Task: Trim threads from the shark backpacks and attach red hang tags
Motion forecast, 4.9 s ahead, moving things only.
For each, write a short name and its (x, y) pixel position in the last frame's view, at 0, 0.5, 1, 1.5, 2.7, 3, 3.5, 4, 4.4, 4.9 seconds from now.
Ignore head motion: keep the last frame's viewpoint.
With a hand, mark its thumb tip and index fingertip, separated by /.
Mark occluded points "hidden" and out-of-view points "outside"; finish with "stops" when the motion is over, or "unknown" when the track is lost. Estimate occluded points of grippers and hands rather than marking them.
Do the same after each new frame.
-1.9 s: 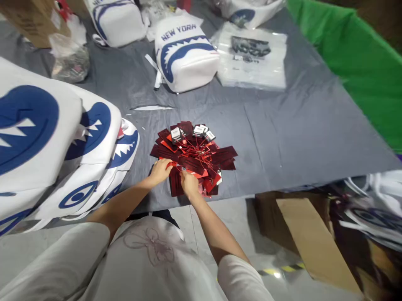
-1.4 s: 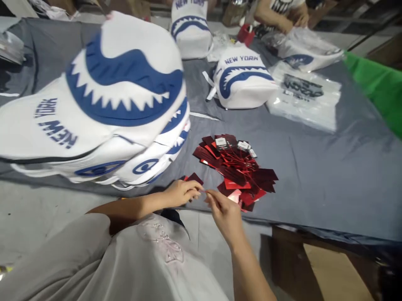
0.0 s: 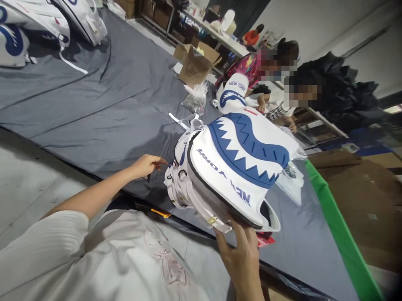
white shark backpack: (239, 163) (225, 144) (222, 133) (219, 125) (223, 128) (225, 132) (227, 136) (232, 137) stops
red hang tag: (151, 171) (167, 165) (172, 172) (158, 164) (165, 165) (168, 169) (165, 169) (168, 169) (168, 168) (171, 165)
left hand: (158, 165)/(168, 164) (168, 167)/(175, 173) (175, 171)/(178, 178) (153, 169)/(168, 167) (169, 165)/(170, 172) (168, 170)/(168, 170) (166, 168)/(166, 174) (169, 168)/(167, 169) (170, 166)/(170, 173) (169, 164)/(169, 169)
right hand: (221, 229)/(225, 215) (172, 198)/(173, 188) (184, 175)/(185, 182) (186, 171)/(186, 172) (174, 168)/(170, 167) (173, 176)/(167, 173) (173, 173)/(169, 174) (173, 169)/(172, 168) (175, 168)/(173, 167) (177, 166)/(173, 165)

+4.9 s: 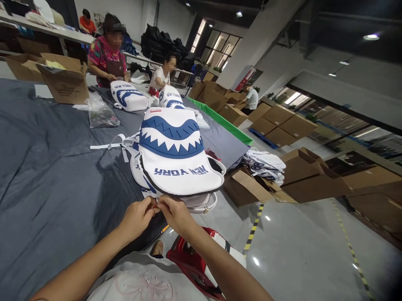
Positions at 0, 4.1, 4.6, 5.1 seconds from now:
white shark backpack: (173, 150) (160, 117) stops
white shark backpack: (136, 165) hidden hidden (160, 146)
bundle of red hang tags: (214, 156) (214, 156) (207, 155) (204, 164)
red hang tag: (155, 207) (175, 120) stops
right hand: (160, 204)/(156, 206) (187, 144)/(186, 142) (197, 157)/(194, 157) (205, 172)/(202, 170)

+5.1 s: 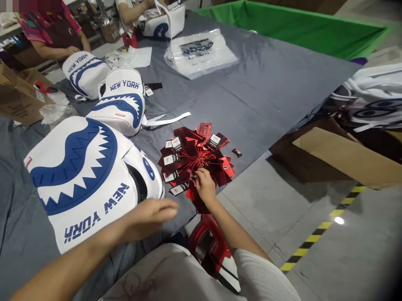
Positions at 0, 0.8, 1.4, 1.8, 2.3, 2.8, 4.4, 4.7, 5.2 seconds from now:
white shark backpack: (85, 180) (85, 180) (85, 180) (79, 178) (93, 164) (101, 168) (95, 176) (96, 176) (102, 173)
bundle of red hang tags: (196, 161) (198, 157) (184, 168) stops
red hang tag: hidden (204, 254) outside (91, 267) (89, 252) (100, 237) (99, 252) (105, 254) hidden
left hand: (181, 202)/(184, 202) (203, 164)/(198, 159) (92, 285)/(94, 282) (91, 261)/(97, 258) (101, 238)/(110, 230) (113, 237)/(121, 227) (100, 248)/(107, 248) (104, 250)/(113, 248) (111, 249)/(118, 243)
right hand: (198, 177)/(194, 173) (193, 210)/(190, 209) (97, 286)/(99, 286) (67, 265)/(87, 247) (94, 226)/(111, 223) (111, 251)/(120, 243) (99, 257)/(104, 259) (107, 253)/(107, 258) (113, 250)/(113, 248)

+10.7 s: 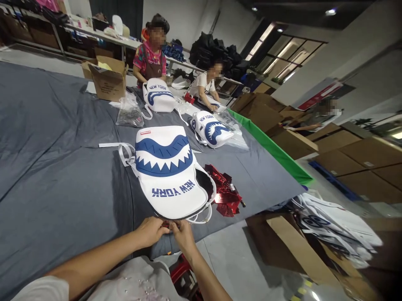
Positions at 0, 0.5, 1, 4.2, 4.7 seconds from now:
white shark backpack: (166, 169) (171, 170) (171, 175) (178, 124) (178, 124)
left hand: (166, 227)/(168, 228) (166, 226)/(166, 233) (156, 210)/(158, 202) (142, 217)/(140, 224) (229, 199)/(225, 186)
right hand: (171, 222)/(168, 228) (170, 219)/(172, 225) (196, 197)/(193, 189) (205, 187)/(202, 184) (233, 198)/(229, 199)

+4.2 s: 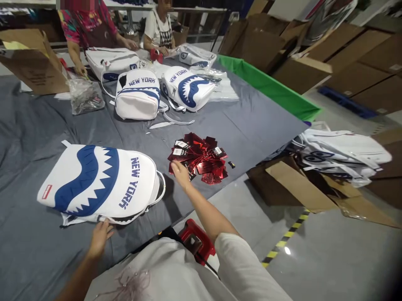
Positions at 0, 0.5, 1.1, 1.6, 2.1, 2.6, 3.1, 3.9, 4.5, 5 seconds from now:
white shark backpack: (100, 184) (109, 181) stops
bundle of red hang tags: (200, 157) (204, 155) (207, 155) (196, 165) stops
red hang tag: hidden hidden (214, 203) (151, 231) (144, 233) (153, 233) (158, 238) (146, 235) (152, 236) (152, 236)
left hand: (110, 217)/(115, 221) (203, 168)/(199, 155) (207, 155)/(199, 149) (141, 234)/(146, 232) (136, 234)/(143, 229) (153, 219)/(155, 215) (150, 221)/(153, 217) (137, 231)/(139, 228) (145, 234)/(144, 228) (144, 231)/(145, 230)
right hand: (173, 164)/(172, 162) (212, 164)/(209, 166) (209, 185)/(207, 189) (158, 224)/(158, 222) (150, 215)/(150, 211) (155, 209)/(155, 210) (154, 204)/(157, 204) (159, 226)/(158, 230) (150, 218)/(149, 222) (149, 222)/(150, 225)

